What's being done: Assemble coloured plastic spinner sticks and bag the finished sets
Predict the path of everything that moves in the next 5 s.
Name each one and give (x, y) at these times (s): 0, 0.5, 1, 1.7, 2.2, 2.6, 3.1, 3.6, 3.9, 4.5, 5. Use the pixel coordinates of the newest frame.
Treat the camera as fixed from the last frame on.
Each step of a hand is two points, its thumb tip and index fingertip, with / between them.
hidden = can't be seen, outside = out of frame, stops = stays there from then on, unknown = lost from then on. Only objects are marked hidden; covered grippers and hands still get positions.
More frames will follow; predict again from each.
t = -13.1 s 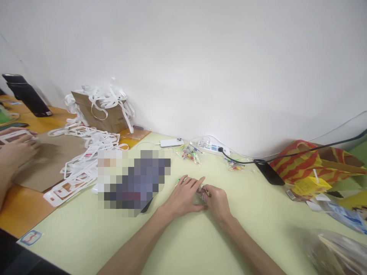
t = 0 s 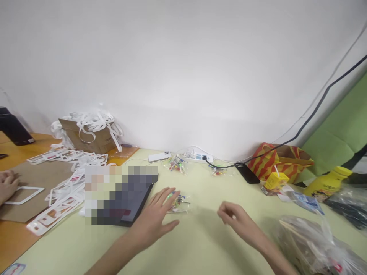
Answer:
clear bag of coloured spinner sticks: (179, 204) (187, 198) (180, 214) (193, 213) (199, 218) (195, 216) (195, 215) (200, 214) (198, 215) (201, 213) (201, 221)
left hand: (175, 224)/(179, 196) (196, 206)/(189, 180) (187, 195)/(186, 199) (190, 192)/(189, 187) (196, 197)/(199, 196) (195, 197)/(192, 197) (193, 192)/(191, 194) (196, 199)/(193, 187) (195, 198)/(191, 186) (201, 208)/(194, 186) (197, 197)/(196, 198)
right hand: (218, 214)/(218, 219) (203, 200)/(208, 188) (199, 206)/(198, 208) (211, 198)/(207, 200) (215, 201)/(211, 206) (215, 199)/(212, 204) (210, 198)/(208, 198) (211, 198)/(211, 203) stops

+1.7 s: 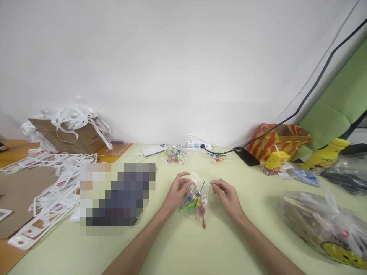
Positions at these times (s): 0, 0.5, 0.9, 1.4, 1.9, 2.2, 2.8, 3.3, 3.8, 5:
clear bag of coloured spinner sticks: (196, 202) (204, 206) (199, 205) (199, 204) (204, 202) (202, 203) (204, 202) (206, 209) (205, 213) (202, 211)
left hand: (192, 182)/(190, 177) (198, 186)/(201, 184) (197, 186)/(194, 186) (194, 182)/(192, 184) (199, 187)/(194, 176) (198, 187)/(192, 175) (204, 196)/(195, 175) (199, 186)/(198, 187) (196, 185)/(197, 184) (196, 186)/(191, 180)

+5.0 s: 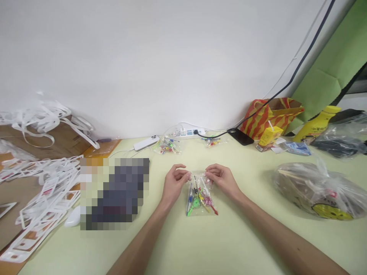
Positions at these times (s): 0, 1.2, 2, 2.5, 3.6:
clear bag of coloured spinner sticks: (200, 196) (170, 156) stops
clear bag of coloured spinner sticks: (213, 141) (213, 141) (210, 181) (211, 182) (183, 166)
left hand: (191, 173)/(186, 169) (176, 171)/(176, 165) (207, 194)/(202, 171) (198, 193)/(197, 170) (166, 176)/(175, 158)
right hand: (204, 173)/(206, 172) (216, 155)/(215, 149) (232, 190)/(225, 187) (226, 161)/(222, 163) (223, 160)/(219, 162)

